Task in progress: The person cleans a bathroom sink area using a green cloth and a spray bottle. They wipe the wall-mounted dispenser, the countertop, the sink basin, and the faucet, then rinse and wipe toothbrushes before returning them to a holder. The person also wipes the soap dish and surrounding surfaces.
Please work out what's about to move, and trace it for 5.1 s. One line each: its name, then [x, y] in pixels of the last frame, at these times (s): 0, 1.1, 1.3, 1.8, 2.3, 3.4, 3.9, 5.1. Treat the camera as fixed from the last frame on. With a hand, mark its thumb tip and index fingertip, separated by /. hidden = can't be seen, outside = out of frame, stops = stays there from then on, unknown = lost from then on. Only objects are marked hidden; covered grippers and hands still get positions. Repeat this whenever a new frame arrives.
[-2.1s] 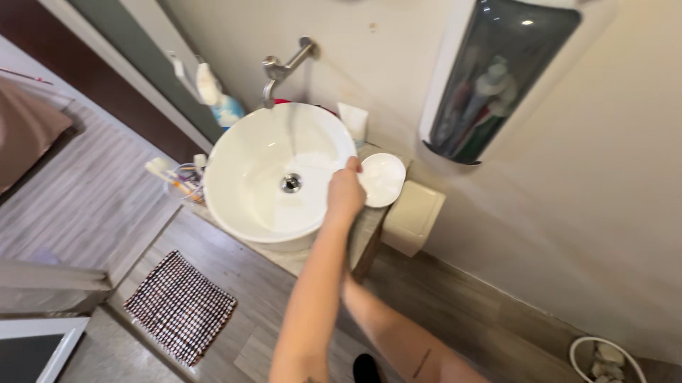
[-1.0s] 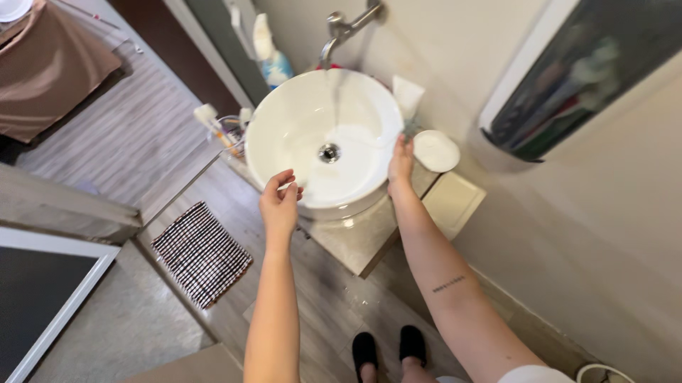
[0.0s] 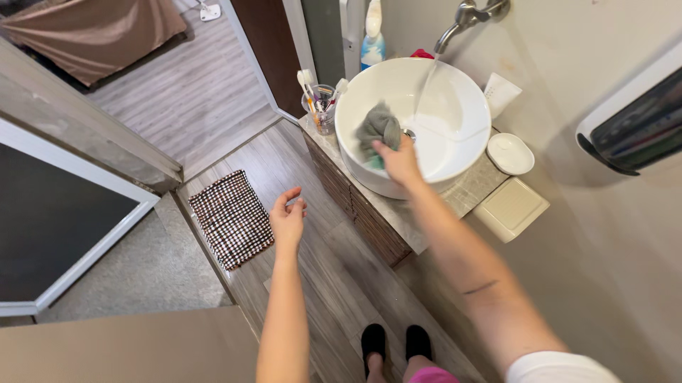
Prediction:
green cloth with grey pad: [377, 133] [340, 147] [356, 177] [458, 194] [370, 202] [357, 190] [334, 147] [315, 113]
clear cup of toothbrushes: [321, 107] [321, 107] [321, 107] [321, 107] [321, 107] [321, 107] [321, 107] [242, 64]
left hand: [300, 200]/[299, 189] [305, 204]/[303, 195] [315, 203]/[314, 194] [355, 215]/[355, 206] [365, 211]/[363, 200] [319, 188]/[318, 178] [289, 141]/[289, 123] [239, 78]/[240, 73]
right hand: [377, 147]/[375, 139] [340, 162]/[331, 139] [376, 184]/[357, 165] [463, 221]/[447, 203] [362, 237]/[362, 209] [355, 207]/[353, 190] [332, 166]/[333, 150] [310, 129]/[308, 109]

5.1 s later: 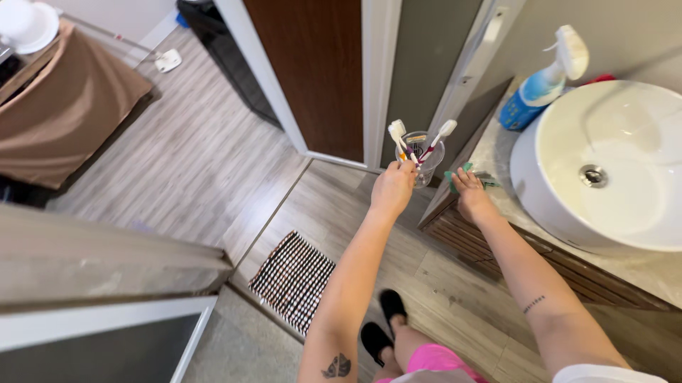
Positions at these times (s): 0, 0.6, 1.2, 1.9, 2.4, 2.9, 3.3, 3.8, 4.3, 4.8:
green cloth with grey pad: [467, 176] [479, 137] [472, 162] [464, 154] [483, 232] [590, 300] [607, 350] [571, 268] [493, 237] [459, 154]
clear cup of toothbrushes: [419, 157] [434, 122] [439, 111] [435, 102] [502, 144] outside outside [681, 287] stops
blue spray bottle: [537, 90] [537, 90] [537, 90] [537, 90] [537, 90] [537, 90] [537, 90] [537, 90] [537, 90] [504, 83]
left hand: [415, 175]/[412, 169] [421, 136]/[420, 132] [421, 122]/[422, 119] [417, 112]/[418, 108] [481, 146]/[486, 139] outside outside [641, 204]/[673, 206] [474, 87]/[486, 68] [510, 74]/[519, 46]
right hand: [467, 196]/[452, 172] [467, 153]/[469, 139] [457, 172]/[477, 162] [445, 155]/[465, 142] [486, 243]/[482, 223] [603, 312]/[609, 296] [636, 362]/[645, 358] [603, 278]/[612, 283] [488, 229]/[511, 252] [444, 151]/[470, 157]

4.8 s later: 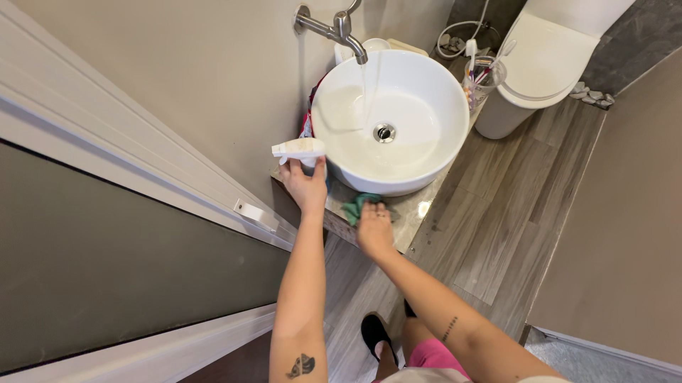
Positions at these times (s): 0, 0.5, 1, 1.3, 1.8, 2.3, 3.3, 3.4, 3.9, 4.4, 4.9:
green cloth with grey pad: [362, 207] [347, 213] [393, 195] stops
blue spray bottle: [307, 160] [311, 170] [473, 183] [504, 198] [500, 189] [484, 194] hidden hidden hidden hidden hidden
wooden cabinet door: hidden hidden hidden [429, 221] [413, 206] [434, 238] [468, 247] [468, 247] [468, 247] [467, 254] [434, 212]
left hand: [323, 160]/[298, 148] [317, 161]/[298, 148] [493, 194]/[487, 174] [464, 204]/[458, 191] [446, 205]/[431, 192] [457, 272]/[454, 253] [443, 206]/[449, 200] [441, 207]/[448, 199] [464, 246]/[460, 219] [472, 254]/[484, 196] [427, 213]/[425, 189]
right hand: [358, 222]/[369, 200] [354, 212]/[348, 203] [486, 219]/[503, 182] [508, 203]/[521, 186] [503, 194]/[513, 181] [491, 201]/[497, 187] [413, 207]/[414, 201] [407, 206]/[407, 202] [448, 200]/[443, 196] [476, 281]/[465, 268] [454, 209]/[443, 187]

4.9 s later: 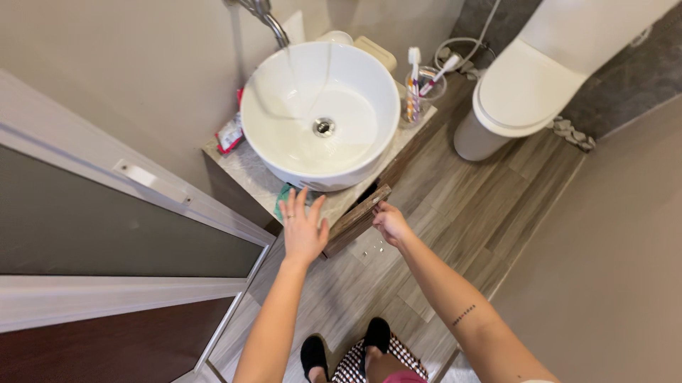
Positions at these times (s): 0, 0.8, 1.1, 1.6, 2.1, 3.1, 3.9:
green cloth with grey pad: [286, 199] [269, 183] [240, 149] [243, 98] [256, 109] [251, 123] [253, 157]
red and white packet: [230, 134] [238, 132] [218, 104] [172, 95] stops
left hand: [324, 221]/[322, 197] [252, 171]/[253, 148] [225, 149]/[216, 127] [180, 143]/[164, 111] [182, 139]/[166, 106] stops
right hand: [376, 220]/[371, 198] [279, 207]/[273, 191] [241, 168]/[245, 161] [237, 122]/[245, 117] [239, 118]/[245, 108] [246, 120]/[253, 118] [254, 175]/[264, 160]

